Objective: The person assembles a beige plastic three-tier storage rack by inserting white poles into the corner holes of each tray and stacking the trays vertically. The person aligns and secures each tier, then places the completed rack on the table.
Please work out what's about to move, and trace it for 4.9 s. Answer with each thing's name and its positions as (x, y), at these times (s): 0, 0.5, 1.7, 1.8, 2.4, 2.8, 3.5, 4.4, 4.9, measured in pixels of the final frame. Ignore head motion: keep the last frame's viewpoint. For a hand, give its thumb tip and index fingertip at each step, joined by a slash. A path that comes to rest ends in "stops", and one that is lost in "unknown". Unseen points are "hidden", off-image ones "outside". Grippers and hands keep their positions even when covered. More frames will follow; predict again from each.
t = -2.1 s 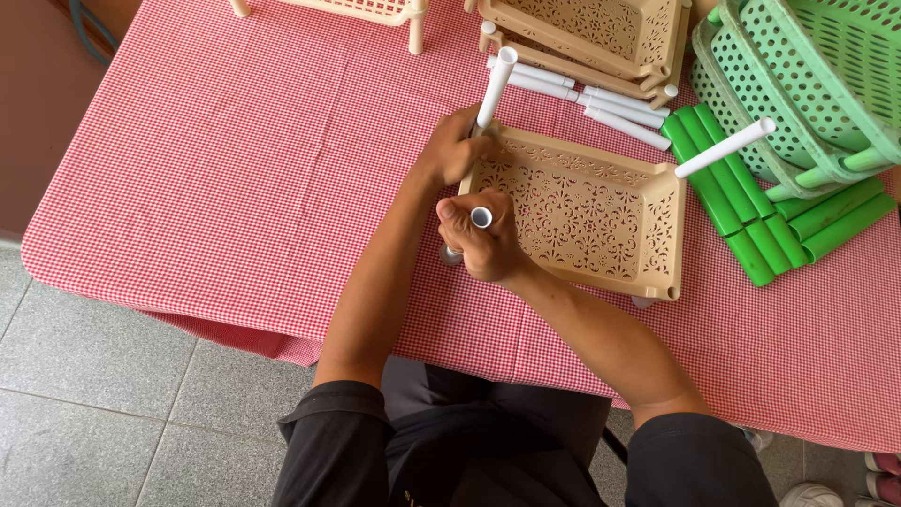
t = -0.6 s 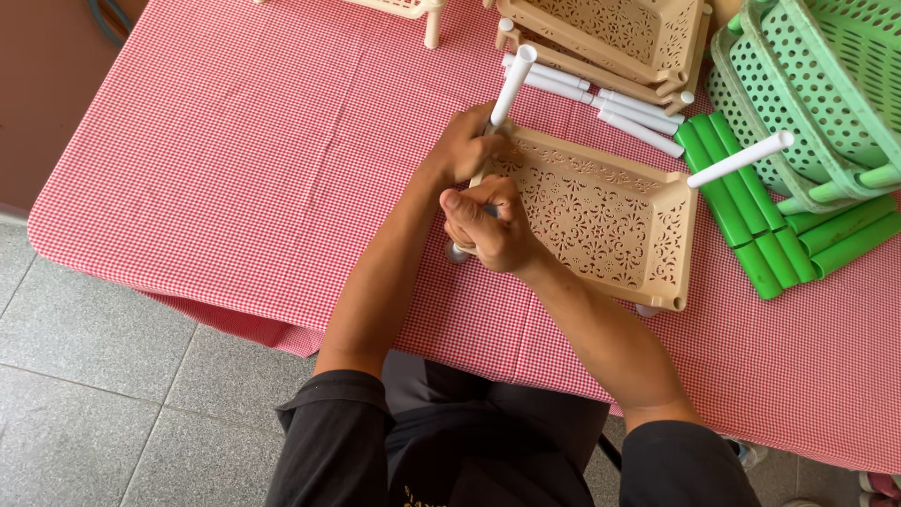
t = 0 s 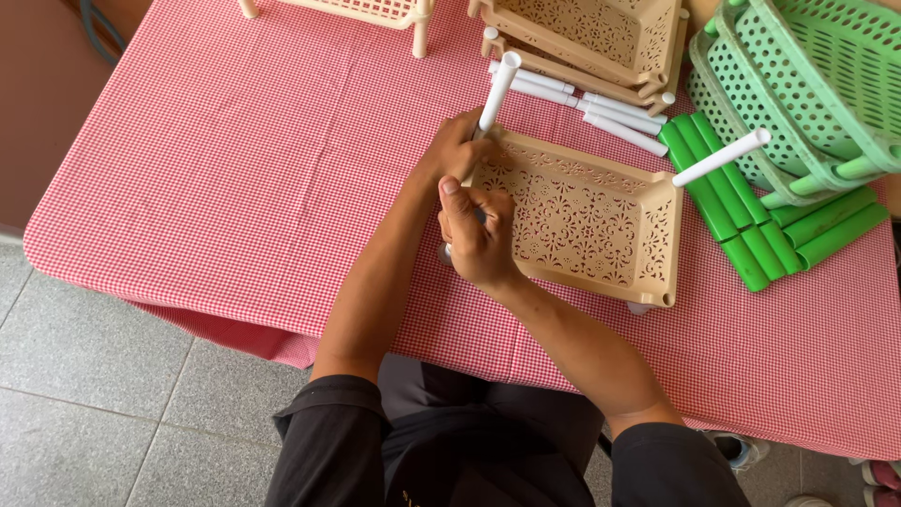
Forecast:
beige perforated tray with white feet: (574, 220) (566, 219) (564, 215) (564, 216) (566, 213) (558, 205) (558, 191) stops
white plastic pole: (466, 231) (465, 227) (465, 227) (462, 229) (453, 226) (449, 223) (449, 215) (441, 220) (441, 220)
white plastic pole: (498, 93) (498, 93) (498, 93) (496, 93) (490, 85) (480, 81) (471, 72) (463, 74) (463, 74)
white plastic pole: (722, 158) (722, 158) (722, 158) (728, 151) (741, 141) (735, 125) (733, 105) stops
white plastic pole: (625, 134) (625, 134) (720, 186) (750, 211) (792, 269) (781, 281) (762, 238) (729, 247) (727, 251)
left hand: (494, 145)/(496, 137) (494, 150)/(498, 141) (484, 148)/(496, 136) (485, 148)/(494, 139) (485, 147)/(489, 135) (480, 141)/(486, 125) (479, 123)/(483, 120) stops
right hand: (451, 188)/(458, 236) (558, 107)/(522, 142) (766, 209)/(710, 171) (730, 247)/(723, 193) (768, 278)/(774, 248) (866, 272)/(775, 302) (812, 186)/(775, 235) (753, 223)/(751, 258) (738, 219)/(741, 264)

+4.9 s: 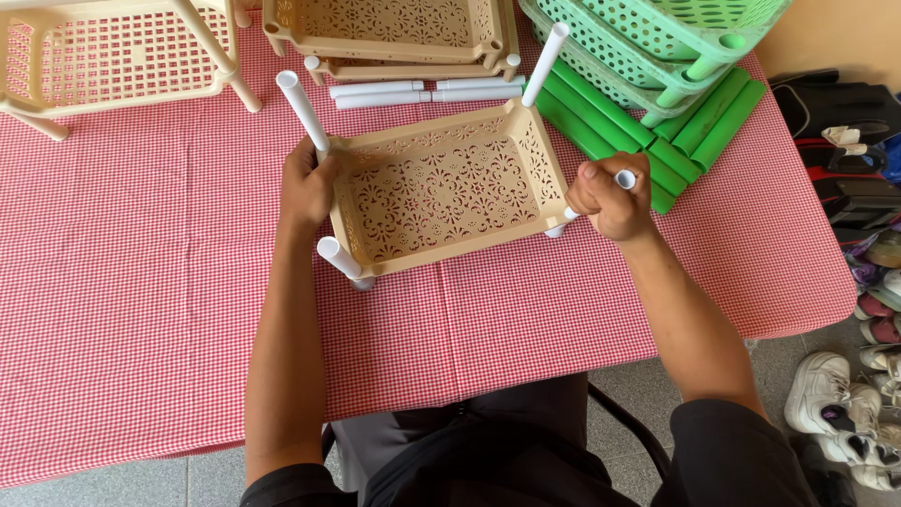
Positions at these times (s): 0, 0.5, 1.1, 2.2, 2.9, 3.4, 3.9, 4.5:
beige perforated tray with white feet: (443, 189) (444, 189) (450, 188) (448, 208) (446, 210) (445, 207) (445, 209) (446, 240)
beige perforated tray: (386, 21) (386, 21) (386, 21) (386, 21) (381, 10) outside (456, 49) (451, 139)
white plastic pole: (341, 259) (341, 259) (346, 256) (329, 267) (318, 273) stops
white plastic pole: (304, 111) (304, 111) (310, 110) (320, 121) (323, 121) (323, 121) hidden hidden
white plastic pole: (545, 65) (545, 65) (546, 66) (520, 120) (478, 106) (478, 106) hidden hidden
white plastic pole: (600, 196) (602, 197) (601, 195) (591, 232) (576, 237) stops
left hand: (337, 155)/(343, 147) (335, 156)/(343, 146) (335, 164)/(327, 139) (333, 170)/(335, 154) (335, 167)/(336, 151) (335, 165)/(337, 154) (334, 170)/(334, 154) (353, 179)/(330, 135)
right hand: (591, 166)/(616, 204) (606, 145)/(602, 199) (586, 154)/(607, 196) (494, 98)/(512, 80) (439, 64)/(433, 50) (452, 35)/(434, 20) (551, 109)/(551, 114) (549, 201)/(527, 199)

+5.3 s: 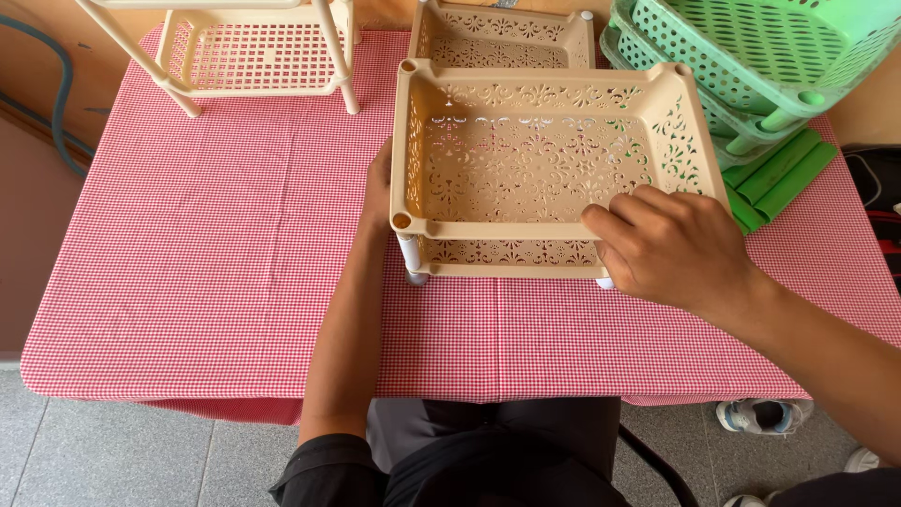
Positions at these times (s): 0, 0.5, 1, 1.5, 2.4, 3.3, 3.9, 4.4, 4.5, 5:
beige perforated tray: (549, 155) (542, 152) (542, 152) (535, 156) (524, 164) (531, 165) (530, 166) (530, 168) (531, 170) (527, 160)
left hand: (432, 172)/(416, 131) (407, 157)/(403, 138) (394, 168)/(398, 164) (391, 167)/(398, 167) (385, 159)/(397, 166) (394, 67)/(410, 69) (398, 80)/(402, 85) (392, 71)/(407, 75) (396, 74)/(407, 80) (345, 49)/(376, 67)
right hand: (619, 227)/(601, 215) (773, 214)/(762, 174) (733, 201)/(657, 188) (711, 211)/(670, 193) (699, 62)/(651, 74) (667, 77)/(640, 83) (670, 80)/(647, 97) (664, 87)/(646, 103) (664, 85)/(645, 101) (700, 95)/(644, 106)

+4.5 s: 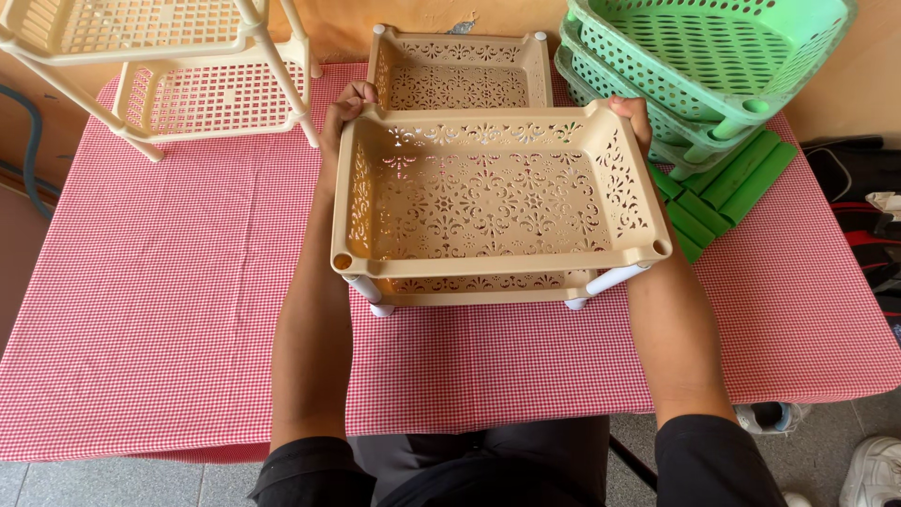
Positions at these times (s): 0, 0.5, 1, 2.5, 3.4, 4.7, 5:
beige perforated tray with white feet: (481, 287) (477, 280) (477, 280) (477, 170) (477, 172) (480, 10) outside
beige perforated tray: (496, 192) (488, 184) (488, 184) (487, 61) (486, 63) (378, 132) (432, 127)
white plastic pole: (365, 289) (361, 283) (361, 283) (358, 166) (360, 171) hidden outside
white plastic pole: hidden hidden hidden hidden hidden (561, 92) (624, 92)
white plastic pole: (614, 279) (607, 277) (610, 266) (611, 152) (612, 154) (570, 154) (560, 111)
left hand: (355, 106)/(368, 111) (298, 88)/(334, 100) (311, 253)/(326, 185) (331, 118)/(357, 150) (327, 128)/(364, 159) (319, 126)/(272, 73) (310, 122)/(288, 87)
right hand: (621, 100)/(605, 116) (655, 109)/(604, 121) (688, 230)/(600, 237) (666, 91)/(610, 143) (658, 99)/(608, 131) (504, 270)/(517, 171) (538, 220)/(544, 160)

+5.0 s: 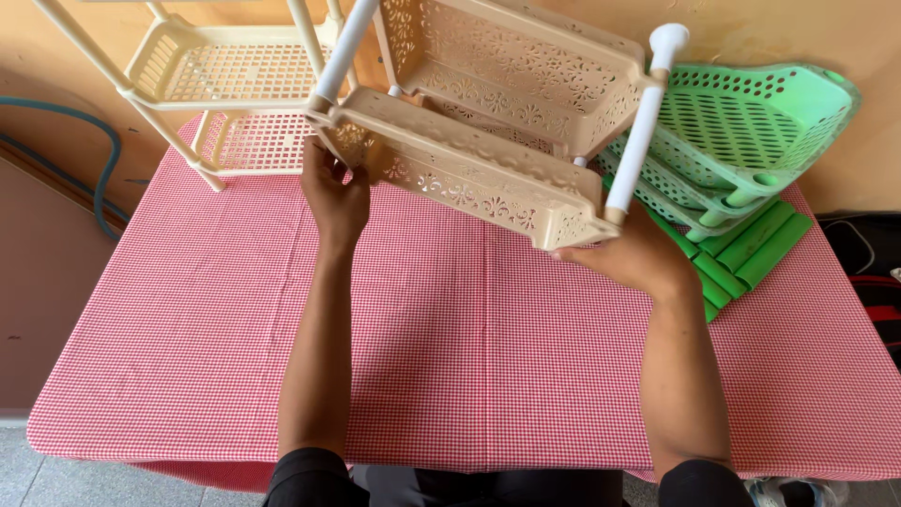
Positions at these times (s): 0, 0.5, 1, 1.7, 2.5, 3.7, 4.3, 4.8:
beige perforated tray with white feet: (507, 70) (515, 45) (571, 90) (738, 90) (405, 95) (486, 264) (488, 214) (503, 276)
beige perforated tray: (465, 172) (479, 184) (495, 228) (555, 245) (585, 116) (496, 104) (502, 117) (516, 187)
white plastic pole: (383, 49) (360, 102) (372, 79) (491, 108) (437, 226) (345, 169) (362, 197) (393, 278)
white plastic pole: (346, 49) (343, 141) (431, 244) (706, 295) hidden (441, 185) hidden hidden
white plastic pole: (635, 148) (640, 187) (656, 222) (690, 192) hidden (637, 213) hidden hidden
white plastic pole: (579, 163) (575, 125) (575, 118) (575, 107) hidden (588, 151) (621, 224) (637, 270)
left hand: (361, 164)/(347, 135) (365, 147)/(360, 141) (360, 173)/(372, 147) (498, 243)/(486, 240) (480, 270)/(464, 200) (340, 145)/(348, 113) (337, 155)/(352, 150) (376, 232)/(390, 212)
right hand: (556, 256)/(563, 204) (575, 220)/(572, 166) (565, 187)/(576, 141) (565, 197)/(576, 162) (684, 159)/(664, 137) (660, 267)/(613, 145) (706, 163)/(654, 126) (668, 229)/(647, 194)

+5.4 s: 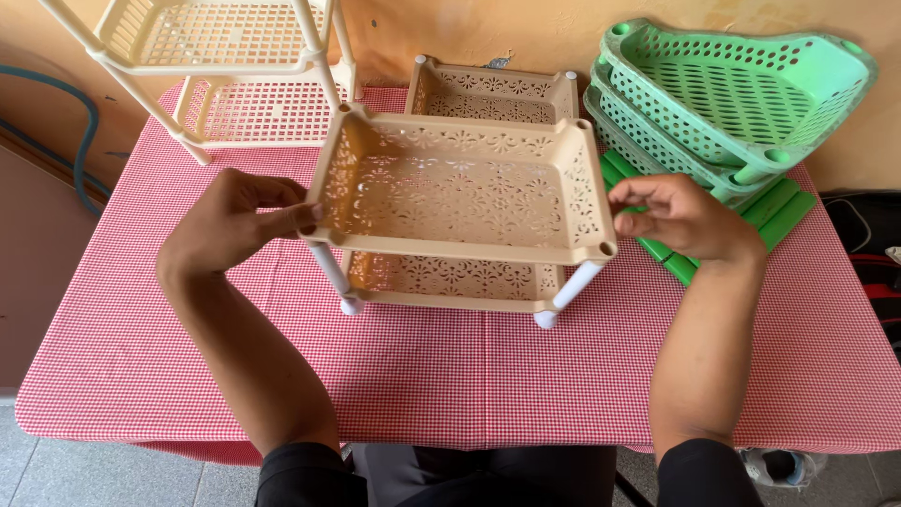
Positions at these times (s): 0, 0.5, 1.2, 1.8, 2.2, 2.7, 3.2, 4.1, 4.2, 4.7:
beige perforated tray with white feet: (450, 277) (431, 284) (433, 285) (504, 253) (510, 247) (482, 248) (473, 247) stops
beige perforated tray: (458, 190) (434, 198) (440, 200) (521, 167) (525, 159) (553, 160) (548, 158) stops
white plastic pole: (329, 269) (310, 261) (317, 266) (404, 256) (411, 249) stops
white plastic pole: (576, 284) (542, 297) (545, 297) (625, 247) (619, 254) (625, 250) stops
white plastic pole: hidden hidden (585, 169) (775, 108) (714, 165) (468, 159) (449, 150) (426, 162) stops
left hand: (312, 217)/(318, 217) (289, 215)/(293, 219) (301, 207)/(297, 154) (401, 197)/(405, 181) (412, 233)/(421, 171) (417, 230)/(427, 185) (421, 228)/(429, 185) (421, 229)/(426, 186) (422, 229)/(427, 185) (418, 227)/(417, 187)
right hand: (623, 222)/(605, 215) (553, 191)/(561, 178) (564, 181)/(567, 163) (831, 101)/(824, 92) (775, 180)/(750, 135) (520, 83)/(487, 178) (508, 76)/(473, 169) (386, 127)/(411, 161) (376, 127)/(413, 165) (374, 146)/(418, 179)

